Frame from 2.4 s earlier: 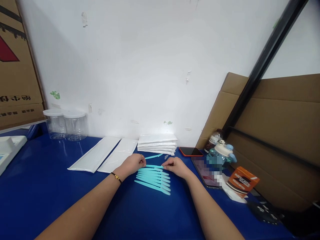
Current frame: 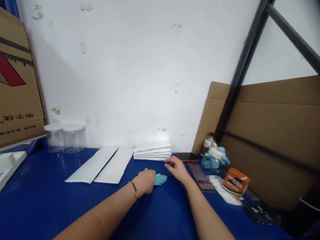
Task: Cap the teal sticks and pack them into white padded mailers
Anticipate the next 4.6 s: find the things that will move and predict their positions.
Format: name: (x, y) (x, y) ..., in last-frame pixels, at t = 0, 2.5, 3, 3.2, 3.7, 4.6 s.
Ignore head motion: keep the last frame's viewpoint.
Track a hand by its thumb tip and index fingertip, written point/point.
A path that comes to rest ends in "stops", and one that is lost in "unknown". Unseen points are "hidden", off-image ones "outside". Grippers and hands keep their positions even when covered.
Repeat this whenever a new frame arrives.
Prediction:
bunch of teal sticks: (156, 179) hidden (162, 153) (169, 147) (167, 127) hidden
white padded mailer: (115, 165) (132, 186) (140, 188) (135, 187) (132, 181) (125, 181)
left hand: (149, 188)/(154, 179) (132, 180)/(141, 169) (143, 160)/(159, 171) (145, 168)/(160, 164) (138, 176)/(156, 157) (130, 181)/(155, 161)

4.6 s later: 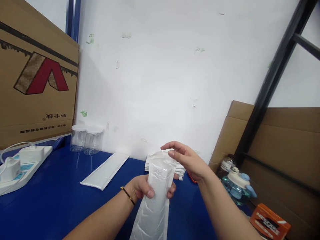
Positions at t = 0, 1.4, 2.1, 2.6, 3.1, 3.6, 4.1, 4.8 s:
white padded mailer: (155, 199) (164, 155) (174, 156) stops
white padded mailer: (106, 170) (105, 168) (130, 171) (150, 189) (177, 166) (160, 161) (152, 166) (116, 152)
bunch of teal sticks: hidden hidden hidden hidden hidden (172, 183) (169, 194) (154, 187)
left hand: (153, 198)/(177, 179) (125, 167)/(113, 156) (136, 164)/(139, 159) (155, 178)/(161, 180) (170, 200)/(170, 157) (149, 153)/(149, 159) (140, 153)/(139, 158) (100, 141)/(103, 145)
right hand: (169, 155)/(163, 151) (180, 151)/(182, 149) (179, 161)/(174, 159) (175, 175)/(172, 173) (185, 173)/(180, 171) (171, 187)/(167, 172) (161, 189)/(157, 177) (163, 191)/(159, 186)

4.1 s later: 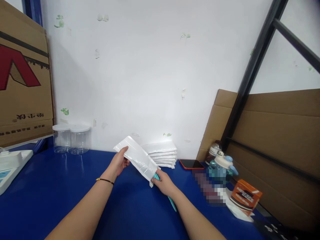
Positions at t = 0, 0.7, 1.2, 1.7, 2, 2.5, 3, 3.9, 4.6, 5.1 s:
white padded mailer: (138, 159) (101, 149) (99, 144) (108, 164) (107, 170) (104, 168) stops
bunch of teal sticks: (161, 183) (147, 178) (145, 179) (149, 184) (154, 186) (154, 186) (149, 184) (148, 197) stops
teal stick: hidden hidden (132, 175) (132, 175) (132, 175) (136, 175) (137, 156) (153, 174) (150, 172) (150, 172)
teal stick: hidden hidden hidden hidden hidden hidden hidden (142, 188) (144, 186) (149, 177)
left hand: (130, 148)/(129, 152) (85, 140)/(89, 144) (83, 138)/(87, 142) (104, 176)/(111, 170) (108, 178)/(112, 162) (126, 174)/(129, 170) (132, 160)/(131, 162) (144, 172)/(144, 174) (144, 187)/(144, 186) (146, 176)/(145, 179)
right hand: (153, 179)/(148, 169) (155, 181)/(152, 176) (136, 192)/(134, 177) (148, 179)/(144, 176) (169, 194)/(170, 185) (162, 178)/(160, 169) (154, 184)/(149, 175) (163, 175)/(162, 175) (154, 187)/(154, 185) (164, 178)/(165, 179)

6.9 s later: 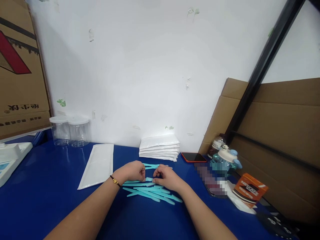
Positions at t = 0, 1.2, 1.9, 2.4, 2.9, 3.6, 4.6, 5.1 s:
left hand: (143, 182)/(143, 181) (148, 183)/(146, 176) (150, 166)/(150, 169) (152, 177)/(150, 175) (150, 172)/(150, 174) (154, 182)/(153, 184) (155, 182)/(155, 183) (145, 172)/(146, 170)
right hand: (154, 182)/(155, 179) (155, 180)/(155, 176) (162, 171)/(162, 173) (162, 185)/(159, 182) (165, 173)/(162, 172) (163, 186)/(164, 182) (170, 186)/(169, 184) (168, 179)/(170, 176)

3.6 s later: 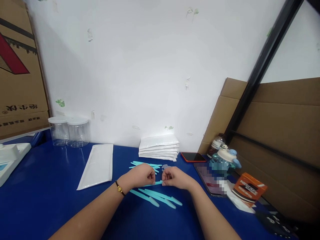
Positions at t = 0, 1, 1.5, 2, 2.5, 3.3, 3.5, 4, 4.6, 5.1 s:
bunch of teal sticks: (155, 197) (155, 197) (155, 197) (155, 197) (155, 197) (155, 197) (150, 171) (153, 179) (153, 169) (153, 169)
teal stick: (144, 197) (144, 197) (144, 197) (144, 197) (144, 197) (148, 165) hidden hidden hidden hidden
left hand: (153, 182)/(153, 184) (154, 183)/(155, 183) (145, 173)/(145, 170) (149, 178)/(151, 180) (147, 189)/(146, 180) (148, 165)/(148, 165) (152, 171)/(152, 161) (158, 187)/(156, 166) (144, 175)/(146, 172) (151, 192)/(151, 189)
right hand: (163, 186)/(164, 182) (170, 186)/(168, 184) (168, 179)/(169, 176) (167, 183)/(167, 181) (172, 170)/(171, 170) (171, 166)/(171, 168) (171, 167)/(170, 166) (174, 175)/(172, 173) (175, 175)/(173, 173) (168, 177)/(167, 176)

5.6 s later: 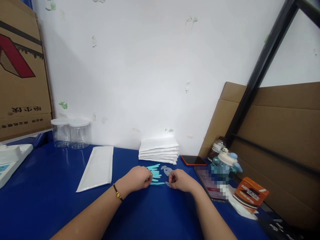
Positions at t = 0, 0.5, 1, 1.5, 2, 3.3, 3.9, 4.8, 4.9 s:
teal stick: (153, 184) (152, 180) (153, 184) (154, 189) (149, 193) stops
clear plastic cap: (167, 184) (168, 180) (167, 186) (164, 190) stops
left hand: (146, 181)/(148, 185) (153, 175)/(152, 180) (148, 185)/(149, 184) (151, 192)/(152, 191) (144, 180)/(145, 179) (149, 180)/(150, 182) (131, 185)/(132, 183) (148, 173)/(146, 175) (147, 173)/(146, 174)
right hand: (172, 186)/(171, 186) (174, 182)/(171, 182) (170, 187)/(169, 187) (164, 194)/(163, 191) (176, 176)/(174, 177) (166, 187)/(165, 185) (179, 176)/(177, 177) (169, 179)/(173, 176) (169, 177)/(173, 175)

